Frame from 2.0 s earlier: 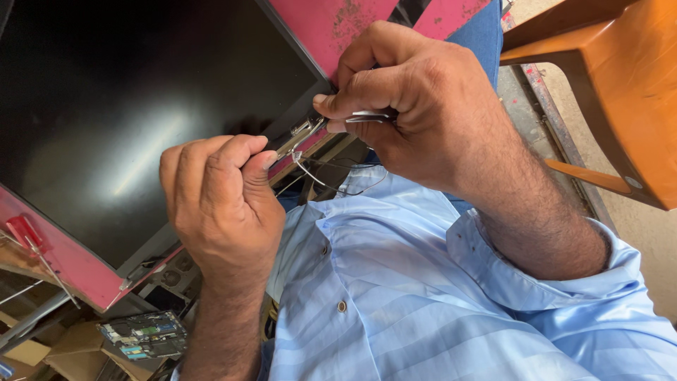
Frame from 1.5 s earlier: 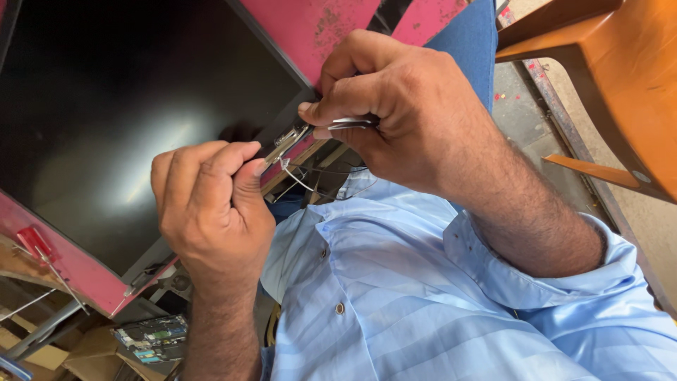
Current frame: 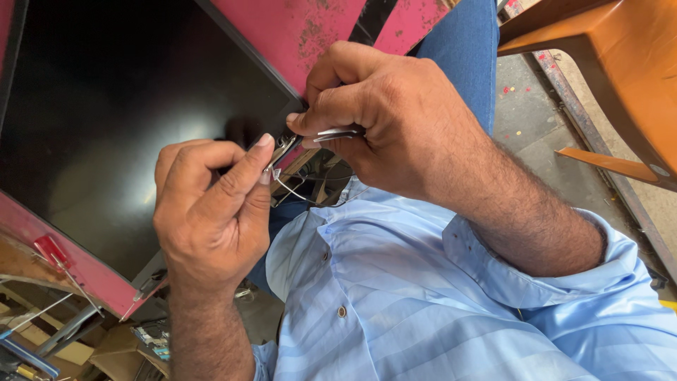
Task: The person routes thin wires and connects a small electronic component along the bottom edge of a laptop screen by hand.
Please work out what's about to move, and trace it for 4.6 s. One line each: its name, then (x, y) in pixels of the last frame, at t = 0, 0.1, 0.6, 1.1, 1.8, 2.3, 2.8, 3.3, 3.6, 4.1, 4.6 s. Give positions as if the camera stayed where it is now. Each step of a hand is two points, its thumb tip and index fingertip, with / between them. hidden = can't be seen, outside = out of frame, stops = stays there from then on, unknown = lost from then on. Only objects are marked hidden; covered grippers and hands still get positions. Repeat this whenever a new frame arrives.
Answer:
metal tweezers: (338, 133) (338, 133) (335, 136) (337, 134) (342, 134) (293, 163) (300, 154) (317, 141) (282, 143) (283, 124) (317, 110)
small black plastic hinge cover: (281, 155) (283, 153) (268, 162) (271, 154) (260, 162) hidden hidden hidden hidden hidden hidden
left hand: (274, 163)/(271, 140) (275, 164)/(272, 140) (279, 154)/(264, 146) (278, 151)/(266, 130) (274, 164)/(256, 144) (235, 161)/(224, 146) (236, 180)/(206, 172) (225, 187)/(213, 180) (226, 184)/(220, 195) (229, 183)/(232, 194) (229, 183)/(230, 192)
right hand: (305, 142)/(297, 123) (308, 143)/(298, 126) (309, 143)/(295, 125) (316, 136)/(296, 127) (311, 136)/(290, 113) (250, 148)/(240, 131) (263, 143)/(247, 123) (280, 128)/(262, 112) (263, 146)/(236, 125) (271, 121)/(255, 118) (305, 102)/(283, 110)

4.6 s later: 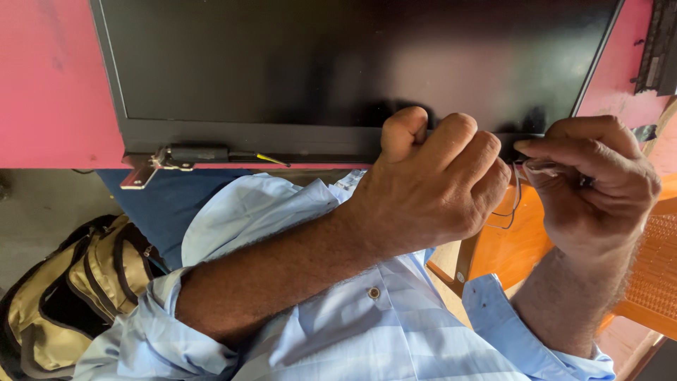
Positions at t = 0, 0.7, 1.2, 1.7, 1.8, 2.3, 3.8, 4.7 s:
metal tweezers: (583, 181) hidden hidden hidden hidden (600, 201) (526, 194) (540, 196)
left hand: (487, 163)/(477, 169) (485, 163)/(475, 169) (484, 162)/(466, 166) (497, 169)/(469, 164) (494, 168)/(468, 164) (484, 170)/(484, 157) (482, 165)/(523, 146) (489, 164)/(500, 147)
right hand: (534, 154)/(532, 147) (534, 148)/(527, 153) (544, 156)/(528, 146) (536, 146)/(528, 138) (543, 145)/(529, 137) (555, 153)/(564, 148) (514, 164)/(537, 142) (522, 158)/(526, 140)

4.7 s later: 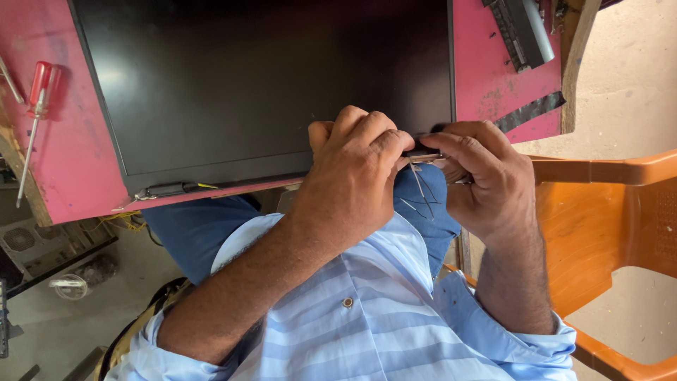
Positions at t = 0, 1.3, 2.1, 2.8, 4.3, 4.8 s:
metal tweezers: (461, 180) (447, 187) (482, 186) (449, 191) hidden hidden
left hand: (403, 162)/(409, 146) (405, 159)/(406, 147) (405, 155)/(408, 151) (390, 154)/(403, 149) (390, 173)/(372, 172) (391, 181)/(377, 175)
right hand: (441, 151)/(429, 136) (442, 153)/(434, 136) (445, 159)/(452, 140) (449, 170)/(441, 143) (436, 180)/(434, 148) (462, 170)/(453, 140)

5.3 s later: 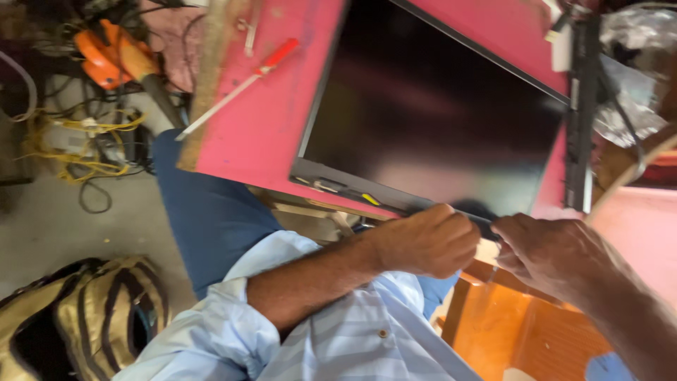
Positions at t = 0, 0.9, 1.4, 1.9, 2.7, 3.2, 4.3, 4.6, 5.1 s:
metal tweezers: hidden hidden (518, 270) (530, 317) (482, 328) hidden (520, 290) (514, 288) (514, 289)
small black plastic hinge cover: hidden hidden (498, 244) (505, 257) (474, 259) (485, 251) hidden hidden hidden
left hand: (459, 247)/(450, 240) (459, 242)/(454, 235) (486, 243)/(483, 238) (490, 250)/(501, 246) (464, 264)/(464, 247) (481, 257)/(489, 242) (503, 240)/(518, 234) stops
right hand: (500, 256)/(508, 235) (496, 252)/(501, 231) (499, 253)/(504, 235) (500, 279)/(517, 269) (470, 282)/(490, 273) (471, 283)/(502, 287) (497, 271)/(528, 250) (495, 266)/(523, 252) (503, 259)/(530, 254)

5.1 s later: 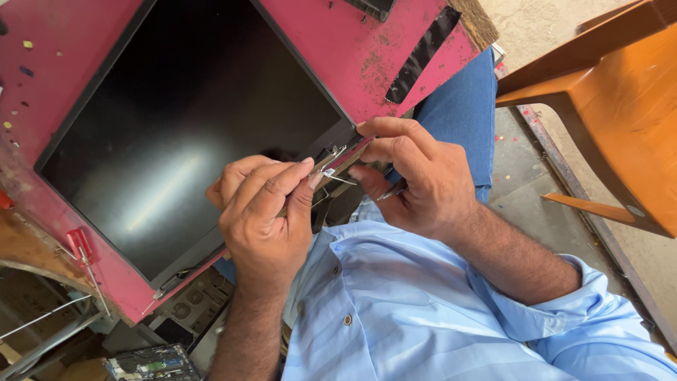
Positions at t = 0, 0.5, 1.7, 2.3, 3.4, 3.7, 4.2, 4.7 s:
metal tweezers: (391, 192) hidden (336, 198) (332, 200) (336, 189) (337, 188) (333, 191) (339, 169)
left hand: (319, 174)/(312, 161) (296, 173)/(300, 164) (287, 193)/(269, 174) (288, 191)/(271, 165) (282, 196)/(272, 167) (281, 196)/(273, 171) (282, 210)/(276, 203) (279, 208)/(273, 206)
right hand: (355, 172)/(361, 147) (329, 163)/(310, 155) (297, 164)/(296, 166) (307, 150)/(285, 163) (300, 163)/(289, 163) (297, 164)/(291, 162) (305, 170)/(284, 166) (334, 166)/(297, 158)

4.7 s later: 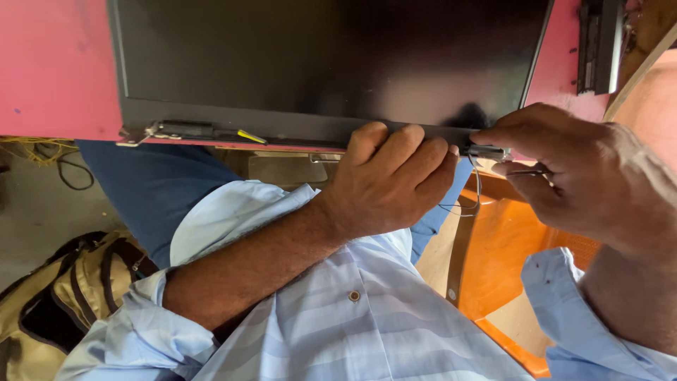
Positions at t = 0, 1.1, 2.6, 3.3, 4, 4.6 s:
metal tweezers: (531, 173) (504, 167) (529, 160) (519, 188) (515, 176) (516, 168)
thin black and white wires: (477, 186) (469, 160) (467, 152) (464, 168) (468, 158) (463, 150)
left hand: (440, 160)/(441, 154) (477, 173)/(456, 183) (459, 171)/(453, 170) (468, 181)/(456, 175) (467, 172)/(457, 168) (455, 158)/(441, 159)
right hand: (506, 165)/(486, 133) (489, 147)/(487, 128) (475, 155)/(482, 124) (474, 149)/(484, 134) (467, 158)/(479, 132) (465, 157)/(478, 132)

